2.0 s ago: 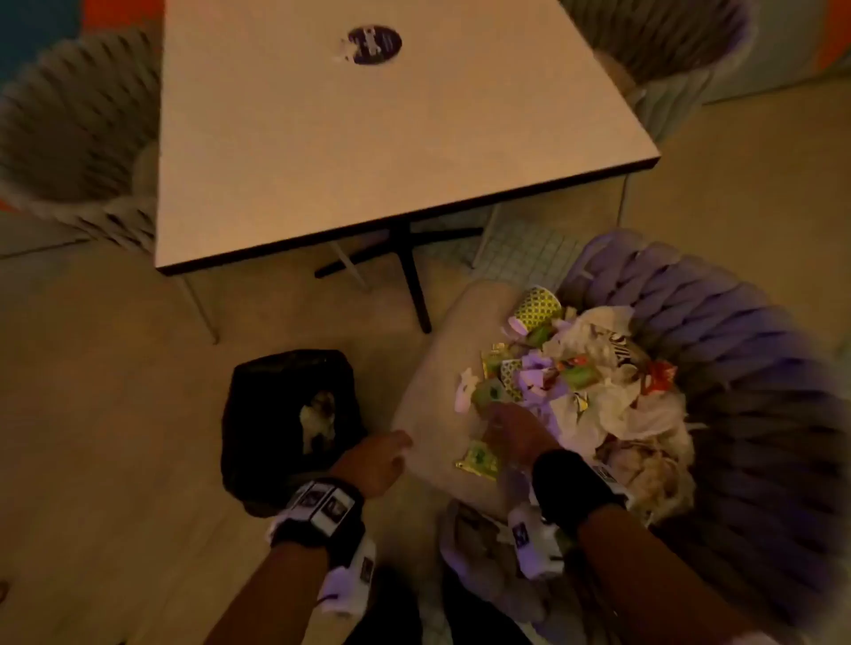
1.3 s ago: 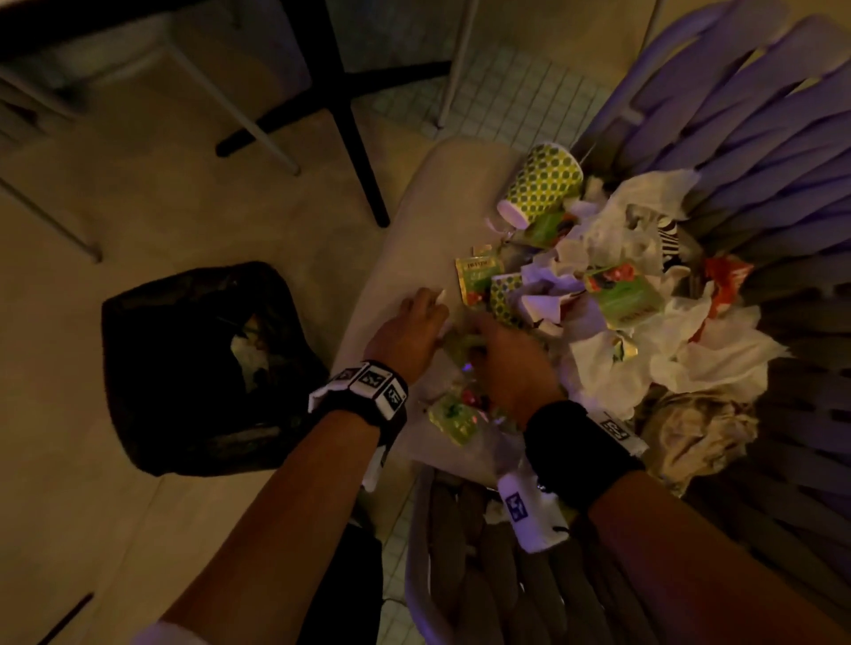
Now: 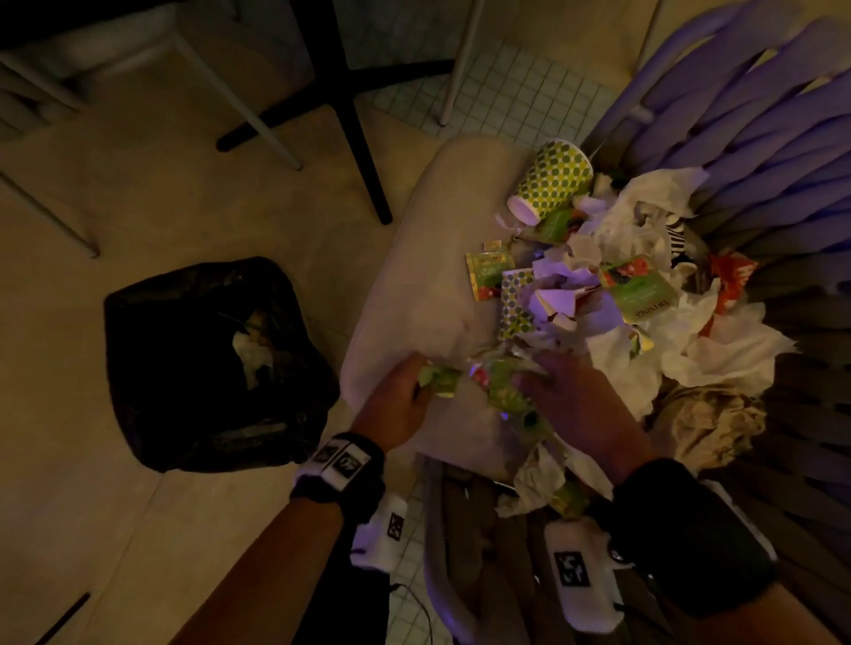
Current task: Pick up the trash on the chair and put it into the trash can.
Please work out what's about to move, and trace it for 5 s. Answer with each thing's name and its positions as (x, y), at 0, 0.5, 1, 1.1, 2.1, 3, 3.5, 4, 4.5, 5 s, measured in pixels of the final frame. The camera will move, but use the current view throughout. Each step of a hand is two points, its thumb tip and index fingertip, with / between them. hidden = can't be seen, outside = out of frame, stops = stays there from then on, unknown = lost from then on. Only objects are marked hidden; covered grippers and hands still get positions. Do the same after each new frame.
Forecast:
small green wrapper: (440, 380) (158, 412) (195, 392) (200, 376) hidden hidden hidden hidden hidden hidden
green and red wrapper: (503, 379) (193, 413) (228, 393) hidden hidden hidden hidden hidden hidden hidden
small white tissue wad: hidden hidden hidden hidden hidden hidden (556, 354) (480, 338) (439, 370) (396, 386)
large white tissue: (622, 366) hidden hidden hidden (614, 376) (588, 377) (633, 375) (643, 301) (631, 317) (703, 339)
left hand: (428, 388)/(428, 373) (169, 426)/(159, 396) (206, 405)/(188, 383) (204, 400)/(170, 369) (594, 377)/(585, 341) (560, 342)/(584, 344) (581, 357)/(578, 358) (508, 337)/(516, 344) (445, 300)/(442, 360) (404, 320)/(401, 372)
right hand: (513, 376)/(517, 368) (219, 404)/(221, 408) (242, 395)/(255, 397) (239, 400)/(259, 387) (625, 365)/(648, 336) (610, 410)/(618, 366) (678, 382)/(675, 367) (633, 333)/(677, 289) (682, 321)/(681, 298) (750, 328)/(750, 322)

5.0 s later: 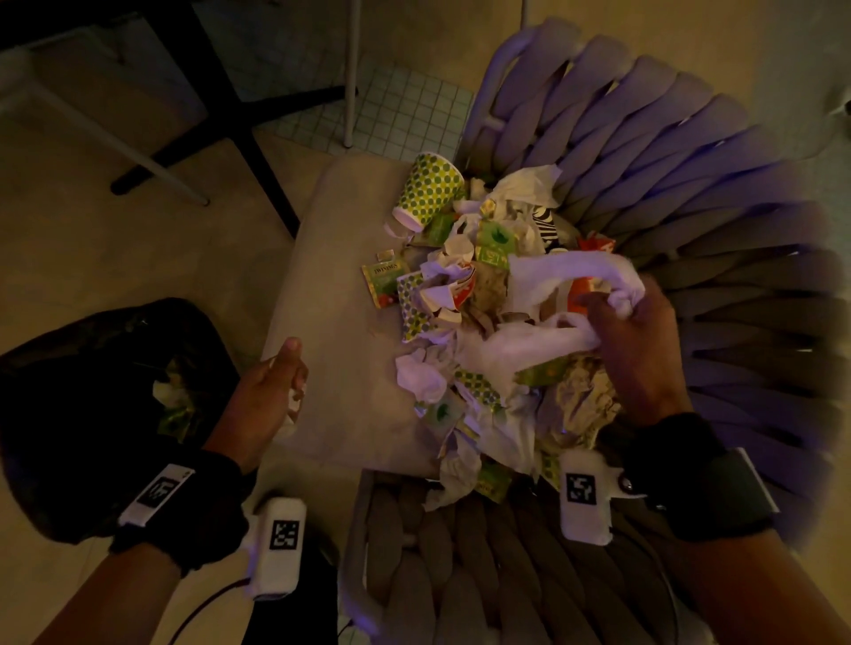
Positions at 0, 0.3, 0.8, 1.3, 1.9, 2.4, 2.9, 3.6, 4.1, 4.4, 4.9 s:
small white tissue wad: (293, 402) (276, 409) (372, 451) (322, 372) (30, 423) (101, 459) hidden hidden hidden hidden hidden
large white tissue: (558, 313) (539, 350) (418, 367) (345, 361) (135, 409) (161, 436) hidden hidden hidden hidden hidden
crumpled brownish napkin: (487, 293) (487, 293) (487, 293) (487, 293) (487, 293) (487, 293) (487, 293) (487, 293) (487, 293) (488, 306) (439, 370)
left hand: (293, 337)/(296, 388) (275, 340)/(283, 393) (410, 491)/(409, 438) (361, 367)/(356, 384) (46, 391)/(68, 428) (108, 472)/(93, 436) (115, 455)/(114, 420) (441, 413)/(455, 352) (424, 349)/(442, 322) (481, 329)/(493, 343) (419, 356)/(430, 368)
right hand: (587, 296)/(588, 291) (595, 276)/(549, 322) (452, 314)/(427, 355) (333, 378)/(340, 389) (77, 361)/(127, 391) (146, 461)/(162, 418) (148, 459)/(143, 439) (496, 374)/(489, 331) (518, 355)/(503, 322) (456, 380)/(466, 342) (471, 348)/(487, 305)

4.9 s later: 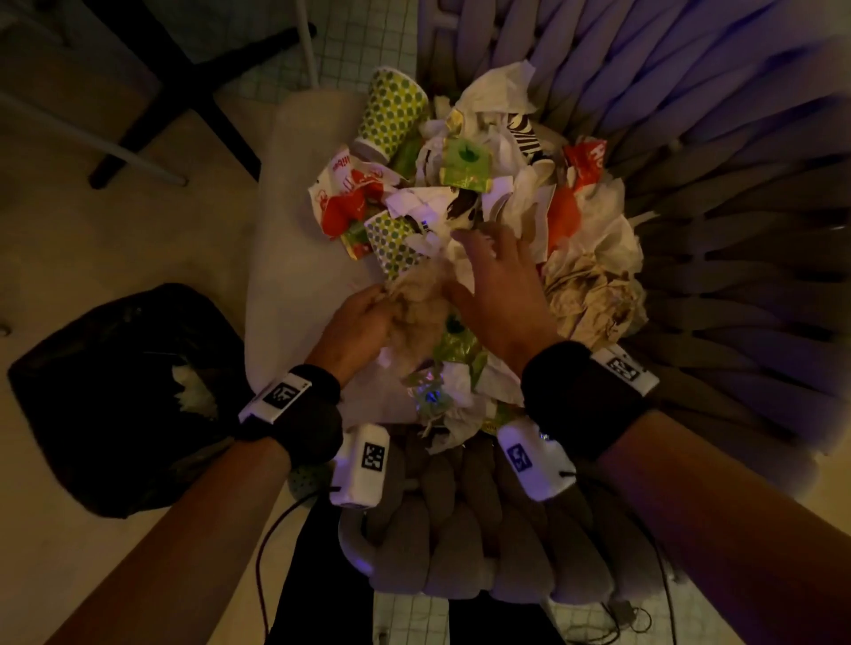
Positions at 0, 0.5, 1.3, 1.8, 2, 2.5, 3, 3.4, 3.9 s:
crumpled brownish napkin: (416, 313) (339, 275) (345, 302) (272, 308) (175, 328) (108, 417) hidden hidden hidden
crumpled white paper scrap: hidden (430, 276) (420, 275) (324, 304) (217, 314) (128, 409) (123, 407) hidden hidden
left hand: (394, 300)/(406, 311) (337, 254)/(341, 241) (364, 290)/(354, 299) (279, 292)/(278, 284) (176, 307)/(182, 330) (101, 439)/(94, 419) (135, 425)/(99, 382) (223, 337)/(221, 295) (385, 224)/(366, 146)
right hand: (445, 283)/(457, 234) (437, 282)/(451, 264) (417, 284)/(434, 267) (330, 308)/(306, 289) (210, 327)/(213, 316) (118, 428)/(130, 394) (126, 424)/(122, 383) (243, 319)/(242, 303) (395, 246)/(402, 189)

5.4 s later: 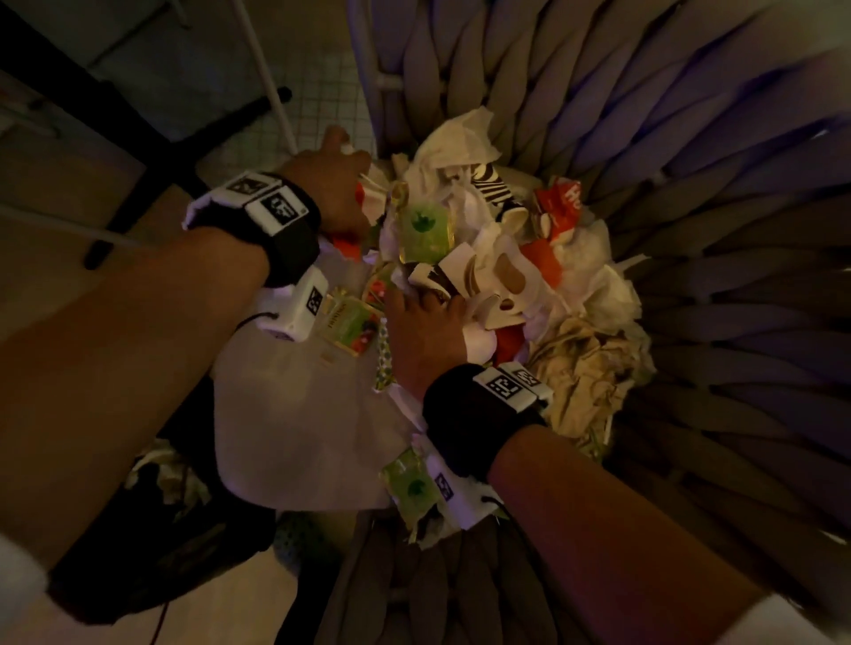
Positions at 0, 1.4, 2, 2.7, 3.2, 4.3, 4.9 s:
green patterned paper cup with red-white wrapper: (364, 199) (125, 509) (134, 455) stops
flattened green patterned paper cup: (386, 356) (87, 524) hidden hidden hidden hidden hidden
crushed white printed paper: (443, 274) (443, 274) (443, 274) (443, 274) (407, 328) (246, 398) (12, 590)
crushed green patterned cup with white paper: (443, 393) (443, 393) (443, 393) (443, 393) (443, 393) (378, 361) (85, 506)
left hand: (367, 245)/(358, 180) (30, 537)/(29, 542) (65, 510)/(39, 484) (405, 368)/(420, 295) (377, 333)/(391, 303) (254, 398)/(255, 392) outside/(6, 556)
right hand: (399, 338)/(394, 289) (62, 528)/(112, 476) (92, 495)/(120, 478) (449, 345)/(440, 298) (454, 311)/(446, 278) (344, 383)/(375, 352) (60, 531)/(106, 486)

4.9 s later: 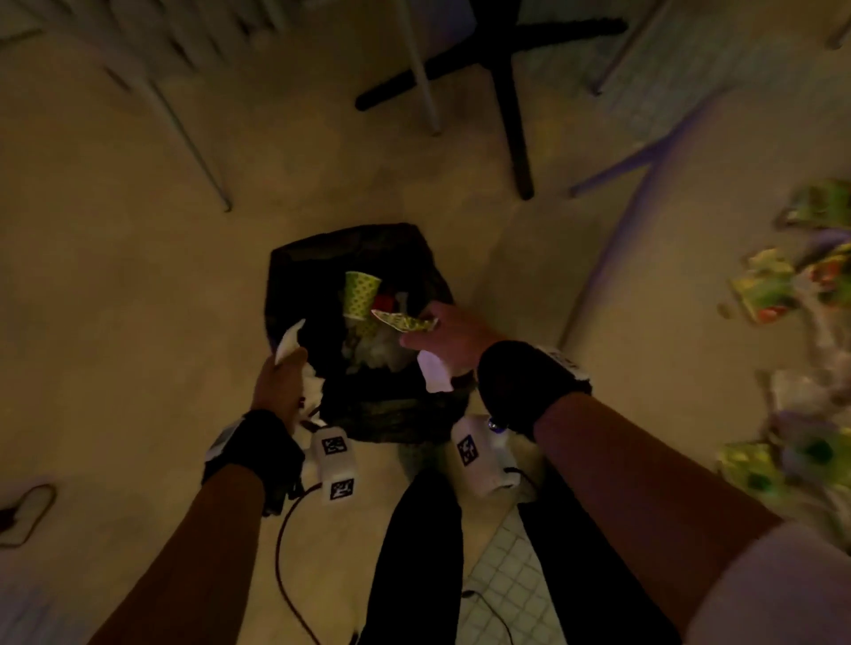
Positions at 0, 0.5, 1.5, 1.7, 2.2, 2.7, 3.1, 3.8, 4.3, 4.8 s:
crushed white printed paper: (298, 362) (340, 336) hidden hidden hidden hidden hidden hidden hidden hidden
crushed green patterned cup with white paper: (410, 324) (387, 309) hidden hidden hidden hidden hidden hidden (394, 308) (394, 308)
bunch of green wrappers with long white tissue: (836, 257) (836, 257) (836, 257) (834, 260) (805, 282) (758, 279) (726, 305) (541, 302) (363, 336) (377, 339)
left hand: (304, 346)/(311, 330) (320, 322)/(320, 326) (791, 248)/(825, 201) outside outside outside (807, 329)/(827, 318) (594, 327)/(612, 310) (375, 355)/(368, 336) (371, 360)/(337, 322)
right hand: (399, 336)/(419, 315) (373, 345)/(399, 314) (804, 308)/(783, 301) (803, 309)/(813, 274) outside/(849, 320) outside (826, 345)/(832, 320) (607, 331)/(611, 294) (367, 363)/(373, 347) (399, 370)/(412, 338)

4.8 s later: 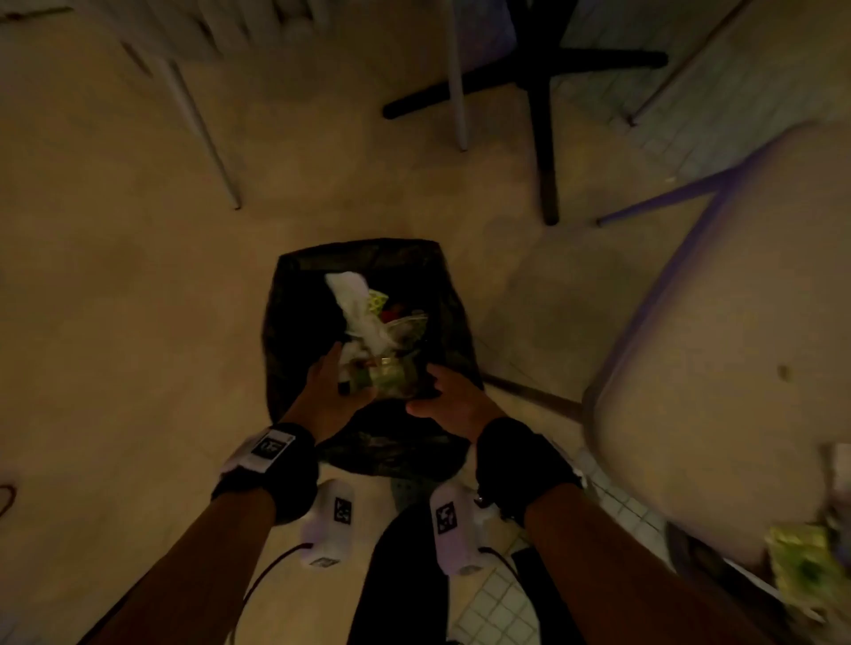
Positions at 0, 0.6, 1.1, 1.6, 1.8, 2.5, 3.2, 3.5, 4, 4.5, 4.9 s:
green foil packets with white paper: (802, 561) (802, 561) (801, 579) outside outside (829, 438) (762, 430) (768, 426) (716, 398) (387, 372) (316, 369)
crumpled white tissue: hidden hidden hidden outside outside outside (838, 612) (832, 628) (811, 499) (486, 317) (368, 358)
left hand: (375, 387)/(340, 341) (805, 498)/(817, 464) (767, 584)/(803, 552) outside outside outside (788, 418)/(821, 392) (808, 420)/(818, 388) (744, 391)/(768, 364) (390, 346)/(381, 325) (333, 346)/(275, 328)
right hand: (406, 403)/(421, 366) outside outside outside outside outside outside outside/(834, 570) (840, 533)/(824, 483) (451, 327)/(465, 316) (366, 376)/(383, 328)

